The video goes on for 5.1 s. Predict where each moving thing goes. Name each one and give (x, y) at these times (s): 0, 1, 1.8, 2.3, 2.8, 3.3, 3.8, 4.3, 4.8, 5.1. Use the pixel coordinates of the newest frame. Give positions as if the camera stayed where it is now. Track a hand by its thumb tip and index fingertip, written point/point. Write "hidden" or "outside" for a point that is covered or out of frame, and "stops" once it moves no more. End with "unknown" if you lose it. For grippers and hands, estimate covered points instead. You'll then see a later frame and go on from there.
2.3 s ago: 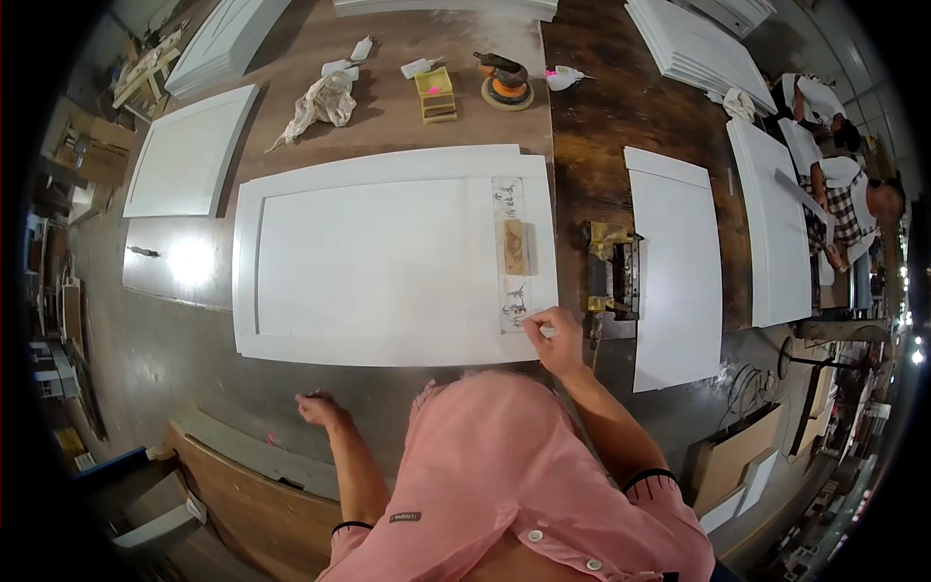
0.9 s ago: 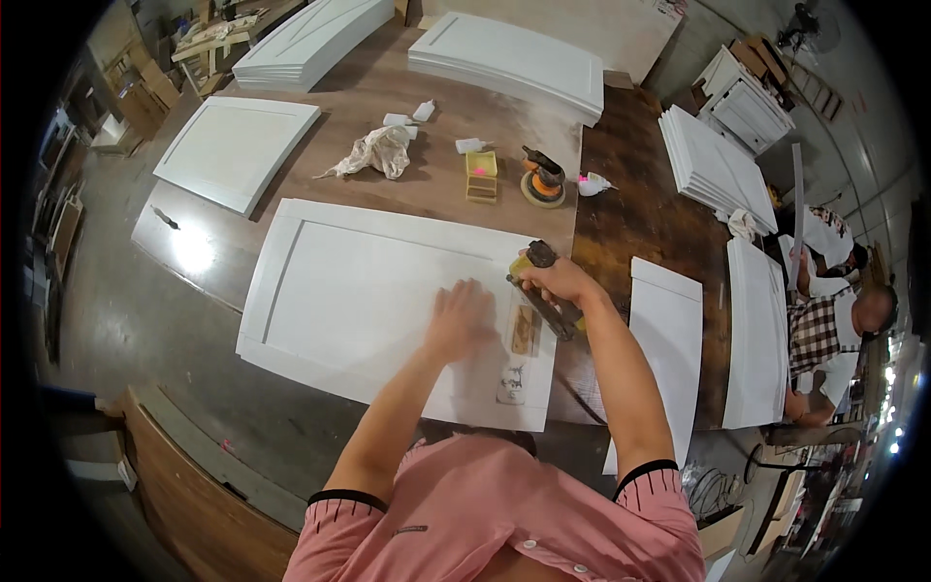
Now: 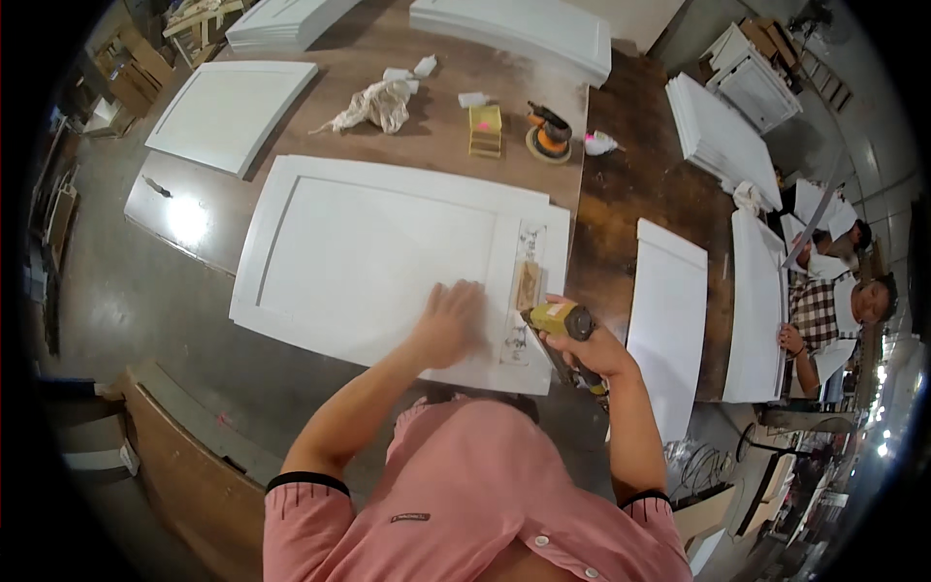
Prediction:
white cabinet door with V-shaped trim: (396, 271) (396, 271) (396, 271) (395, 275) (377, 206) (394, 253) (328, 402) outside outside outside
yellow and black nail gun: (564, 338) (596, 337) (600, 304) stops
flat template with wooden handle: (527, 287) (527, 287) (553, 286) (616, 298) stops
left hand: (483, 346)/(481, 293) (479, 357)/(481, 304) (484, 350)/(478, 305) (431, 377)/(453, 349) (351, 216)/(296, 174) (351, 338)/(351, 331) (324, 495)/(300, 483) outside outside outside
right hand: (551, 344)/(550, 300) (579, 319)/(596, 295) (546, 289)/(562, 261) (593, 339)/(605, 318) (601, 328)/(593, 321) (601, 321)/(600, 295) (500, 380)/(483, 359) (380, 509)/(363, 499) outside outside

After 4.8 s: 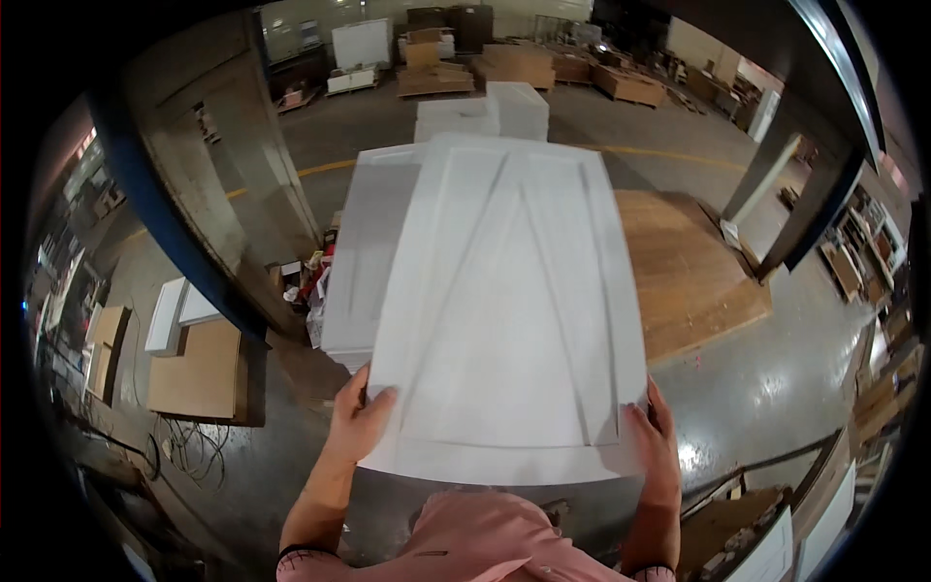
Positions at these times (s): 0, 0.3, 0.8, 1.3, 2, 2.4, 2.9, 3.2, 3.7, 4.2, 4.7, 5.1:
white cabinet door with V-shaped trim: (506, 306) (418, 269) (409, 235) (441, 238) hidden hidden hidden hidden hidden hidden hidden hidden
left hand: (393, 392)/(390, 357) (325, 335)/(336, 324) (338, 326)/(322, 307) (330, 335)/(314, 314) (712, 519)/(716, 515) (744, 540)/(759, 553) unknown
right hand: (637, 403)/(644, 373) (559, 321)/(557, 303) (519, 310)/(528, 291) (575, 362)/(582, 340) outside outside unknown

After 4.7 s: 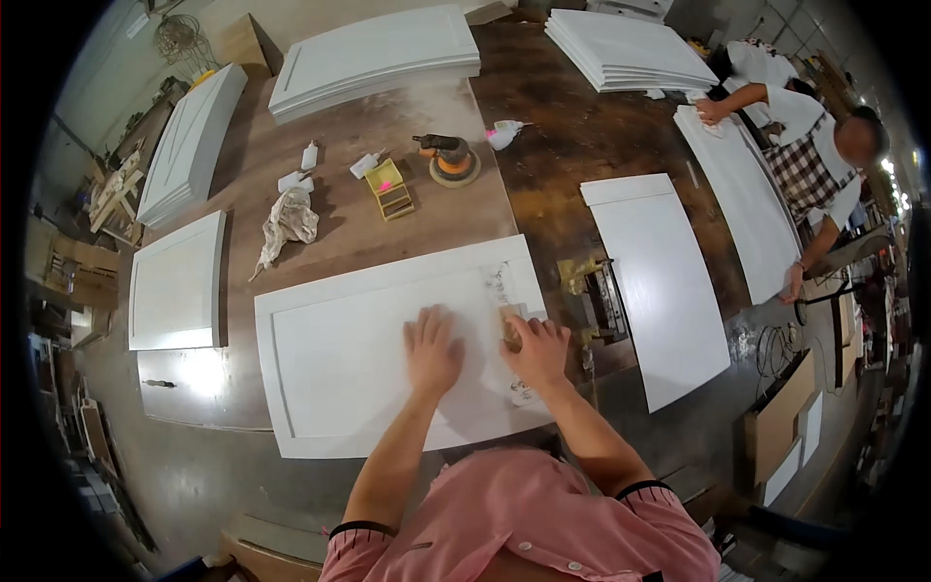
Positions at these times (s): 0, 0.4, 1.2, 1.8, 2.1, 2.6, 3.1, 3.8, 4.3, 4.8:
thin white strip: (626, 188) (627, 185) (650, 310) (509, 380) (483, 370) (481, 342) (483, 336) (483, 337) (481, 335) (476, 334)
left hand: (458, 342)/(450, 315) (454, 345)/(447, 319) (457, 338)/(449, 317) (511, 404)/(504, 367) (491, 381)/(480, 358) (493, 349)/(469, 333) (492, 339)/(467, 320) (498, 358)/(489, 329) (506, 371)/(497, 340) (491, 399)/(484, 352)
right hand: (509, 342)/(513, 320) (602, 218)/(598, 190) (675, 256)/(660, 247) (498, 325)/(486, 312) (495, 329)/(499, 302) (505, 335)/(507, 310) (509, 334)/(509, 309) (508, 335)/(508, 310) (515, 337)/(520, 314) (519, 326)/(519, 313)

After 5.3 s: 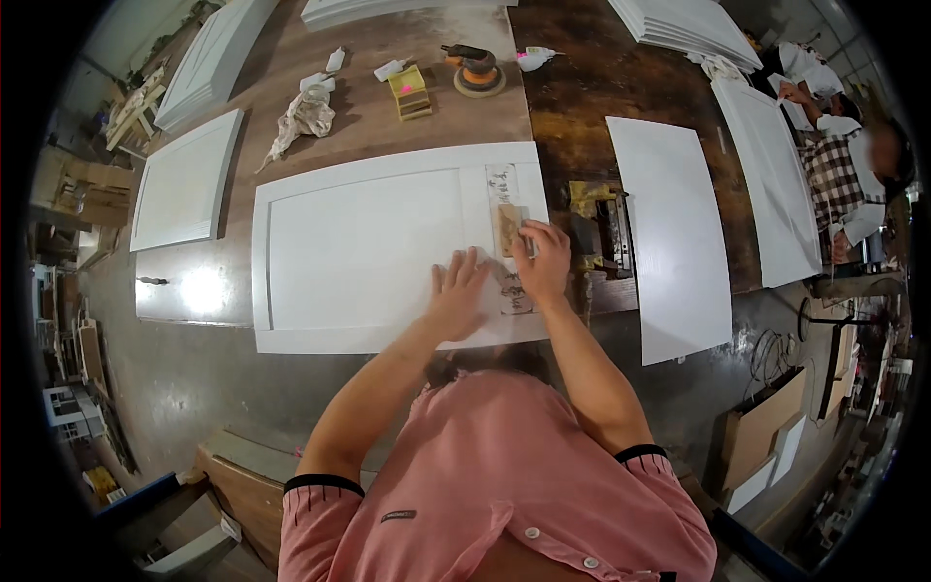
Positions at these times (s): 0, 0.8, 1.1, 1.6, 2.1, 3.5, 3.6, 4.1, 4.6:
yellow and black nail gun: (598, 227) (598, 227) (598, 227) (598, 210) (583, 192) (513, 311) (507, 314) (537, 290) (571, 253)
left hand: (488, 312)/(480, 262) (478, 228)/(476, 187) (481, 227)/(481, 185) (474, 245)/(456, 200) (482, 252)/(466, 206) (481, 315)/(466, 265) (483, 317)/(469, 267) (484, 314)/(471, 262) (477, 304)/(465, 264)
right hand: (518, 241)/(524, 231) (518, 239)/(521, 231) (515, 242)/(521, 232) (569, 217)/(588, 195) (570, 174)/(574, 157) (516, 323)/(508, 280) (511, 324)/(505, 283) (542, 281)/(552, 238) (500, 250)/(516, 217)

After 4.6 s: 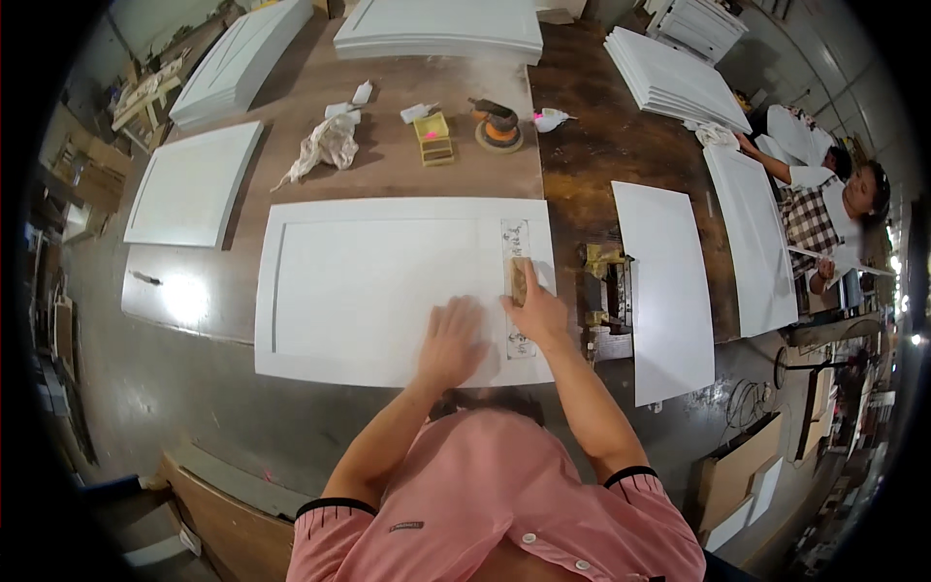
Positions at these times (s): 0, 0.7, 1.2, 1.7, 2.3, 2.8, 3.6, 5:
white cabinet door with V-shaped trim: (404, 288) (401, 286) (377, 288) (379, 241) (344, 395) outside outside hidden
flat template with wooden handle: (518, 284) (585, 199) stops
left hand: (487, 346)/(479, 307) (482, 383)/(482, 342) (407, 374)/(432, 340) (367, 378)/(340, 377) (428, 536)/(416, 525) outside outside (443, 546)/(455, 545)
right hand: (512, 298)/(528, 268) (595, 250)/(615, 225) (572, 323)/(577, 290) (533, 309)/(532, 282) (510, 364)/(489, 361) outside outside (522, 480)/(522, 471)

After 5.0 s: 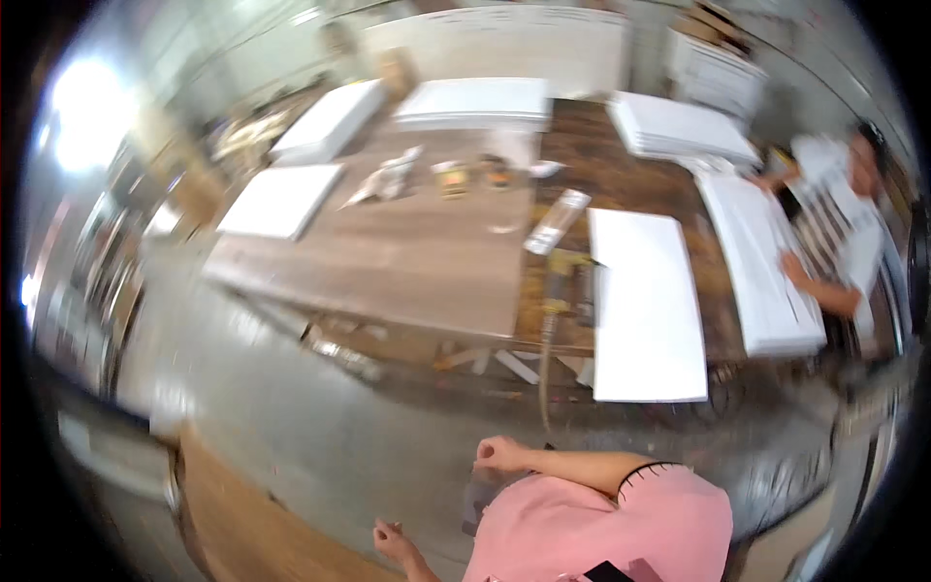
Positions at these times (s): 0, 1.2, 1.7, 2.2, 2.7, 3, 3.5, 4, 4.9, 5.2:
left hand: (382, 518)/(396, 526) (529, 457)/(531, 461) (689, 462)/(682, 459) (781, 456)/(774, 457) (771, 417)/(765, 413) (791, 379)/(785, 382) (817, 299)/(809, 303) (790, 287)/(787, 296) (748, 162)/(735, 171) (744, 172)/(735, 182)
right hand: (474, 464)/(480, 460) (615, 465)/(613, 459) (759, 473)/(756, 467) (658, 568)/(651, 569) (802, 491)/(798, 493) (853, 401)/(850, 401) (839, 362)/(836, 367) (823, 235)/(820, 237) (742, 127)/(736, 132) (716, 116)/(707, 118)

